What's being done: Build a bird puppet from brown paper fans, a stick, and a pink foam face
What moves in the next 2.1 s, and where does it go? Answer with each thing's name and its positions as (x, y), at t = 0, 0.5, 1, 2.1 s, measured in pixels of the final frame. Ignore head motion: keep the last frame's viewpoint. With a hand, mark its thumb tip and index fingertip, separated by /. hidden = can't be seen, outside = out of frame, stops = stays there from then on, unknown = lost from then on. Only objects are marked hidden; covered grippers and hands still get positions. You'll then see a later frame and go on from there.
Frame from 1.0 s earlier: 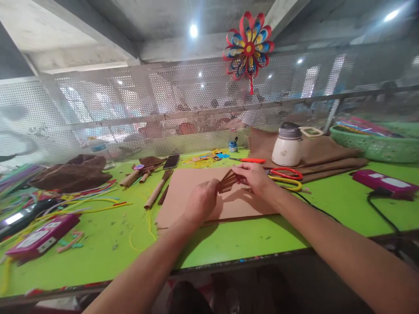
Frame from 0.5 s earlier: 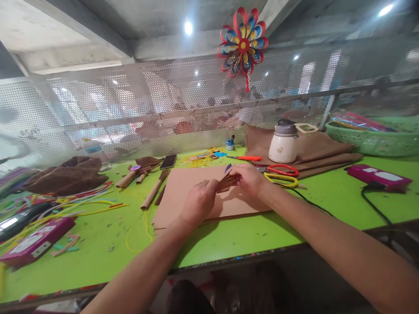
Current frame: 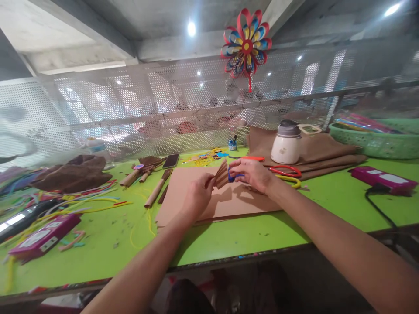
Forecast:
pleated brown paper fan: (221, 175) (218, 172) (220, 173) (228, 167)
left hand: (213, 180)/(216, 183) (212, 182)/(217, 185) (216, 185)/(219, 186) (224, 180)/(225, 183)
right hand: (232, 170)/(231, 167) (223, 182)/(224, 184) (222, 178)/(225, 183) (224, 178)/(226, 179)

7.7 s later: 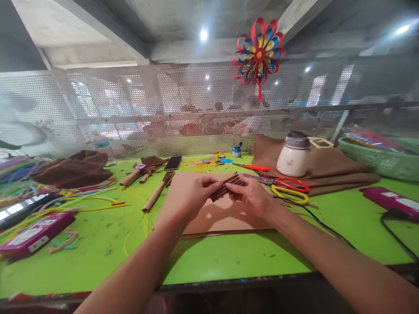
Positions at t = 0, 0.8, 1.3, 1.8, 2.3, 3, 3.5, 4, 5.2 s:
pleated brown paper fan: (226, 186) (218, 180) (219, 183) (218, 185) (227, 177) (220, 180) (218, 182) hidden (205, 158)
red and yellow scissors: (282, 186) (282, 186) (282, 186) (282, 186) (282, 186) (282, 186) (282, 186) (282, 186) (254, 185)
left hand: (224, 184)/(223, 194) (215, 178)/(213, 185) (213, 176)/(210, 184) (211, 177)/(207, 182) (217, 174)/(221, 186) (214, 180)/(218, 179) (213, 181)/(215, 179) unknown
right hand: (227, 187)/(227, 185) (225, 190)/(226, 188) (222, 193)/(225, 196) (219, 195)/(226, 202) (232, 186)/(230, 189) (233, 190)/(230, 197) (231, 192)/(230, 199) (251, 181)/(243, 182) unknown

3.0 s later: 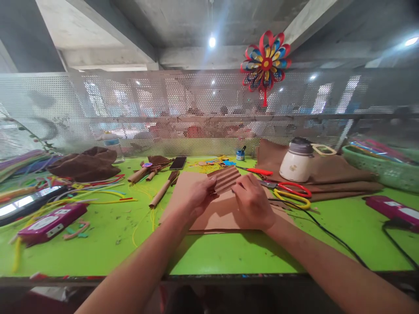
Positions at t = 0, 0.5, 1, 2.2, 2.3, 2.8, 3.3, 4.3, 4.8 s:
pleated brown paper fan: (225, 180) (222, 182) hidden (212, 158) (208, 153) (204, 154) stops
red and yellow scissors: (285, 191) (285, 191) (285, 191) (244, 173) (240, 171) (201, 172) (205, 172) (212, 175) (212, 173)
right hand: (237, 189)/(234, 197) (235, 192)/(234, 198) (254, 183)/(247, 183) unknown

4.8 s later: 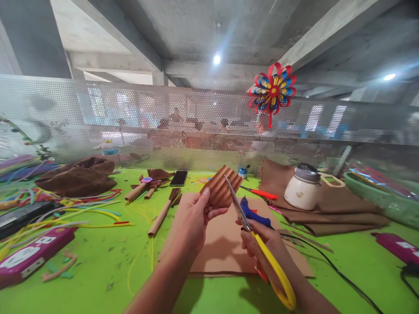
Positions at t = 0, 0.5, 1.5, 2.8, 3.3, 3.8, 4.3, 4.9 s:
pleated brown paper fan: (222, 187) (229, 192) (236, 198) stops
red and yellow scissors: (252, 234) (253, 231) (258, 229) (260, 230) (260, 228) (262, 227) stops
left hand: (215, 189)/(219, 193) (223, 193)/(227, 199) (231, 199)/(235, 200) (231, 202)/(235, 206) (233, 201)/(236, 206) (232, 203)/(235, 206) (230, 203)/(233, 202) (228, 203)/(232, 202)
right hand: (240, 230)/(235, 225) (242, 227)/(236, 222) (246, 223)/(240, 230) (247, 223)/(245, 236) (246, 221)/(245, 237) (245, 220)/(244, 234) (246, 222)/(245, 238) (244, 223)/(242, 229)

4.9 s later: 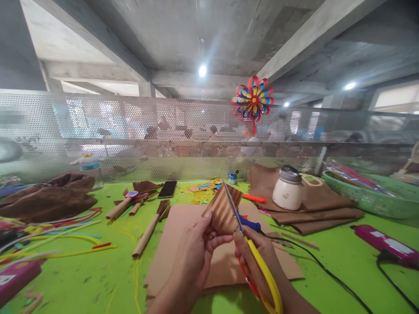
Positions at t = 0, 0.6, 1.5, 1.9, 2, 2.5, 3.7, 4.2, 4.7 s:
pleated brown paper fan: (223, 210) (223, 215) (222, 228) (222, 227) (222, 226) (220, 224) (222, 234) (227, 237) (223, 234)
red and yellow scissors: (246, 239) (280, 202) (309, 231) (309, 239) stops
brown paper scraps: (276, 238) (276, 238) hidden hidden hidden (275, 262) (277, 235) hidden hidden
left hand: (216, 214)/(220, 212) (223, 217)/(224, 219) (222, 231)/(218, 242) (219, 228)/(217, 240) (219, 227)/(216, 240) (216, 226)/(214, 238) (225, 233)/(221, 239) (233, 230)/(230, 238) unknown
right hand: (233, 233)/(232, 239) (266, 203)/(270, 203) (266, 228)/(258, 217) (260, 245)/(264, 237) (263, 244)/(262, 238) (271, 260)/(269, 257) (284, 240)/(280, 239) unknown

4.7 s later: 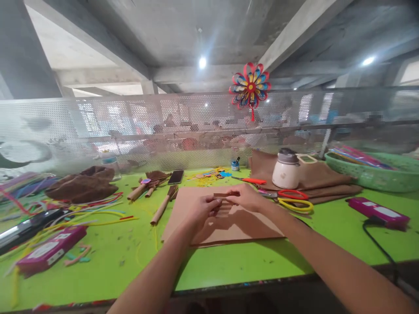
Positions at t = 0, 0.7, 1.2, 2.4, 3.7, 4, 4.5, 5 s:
pleated brown paper fan: (221, 205) (226, 209) (227, 203) (229, 204) (227, 201) stops
right hand: (227, 200)/(223, 200) (233, 206)/(228, 198) (227, 202)/(227, 189) (230, 202)/(235, 207) (227, 205)/(231, 208) (227, 210)/(230, 212) (226, 208)/(229, 210) (226, 206)/(231, 211)

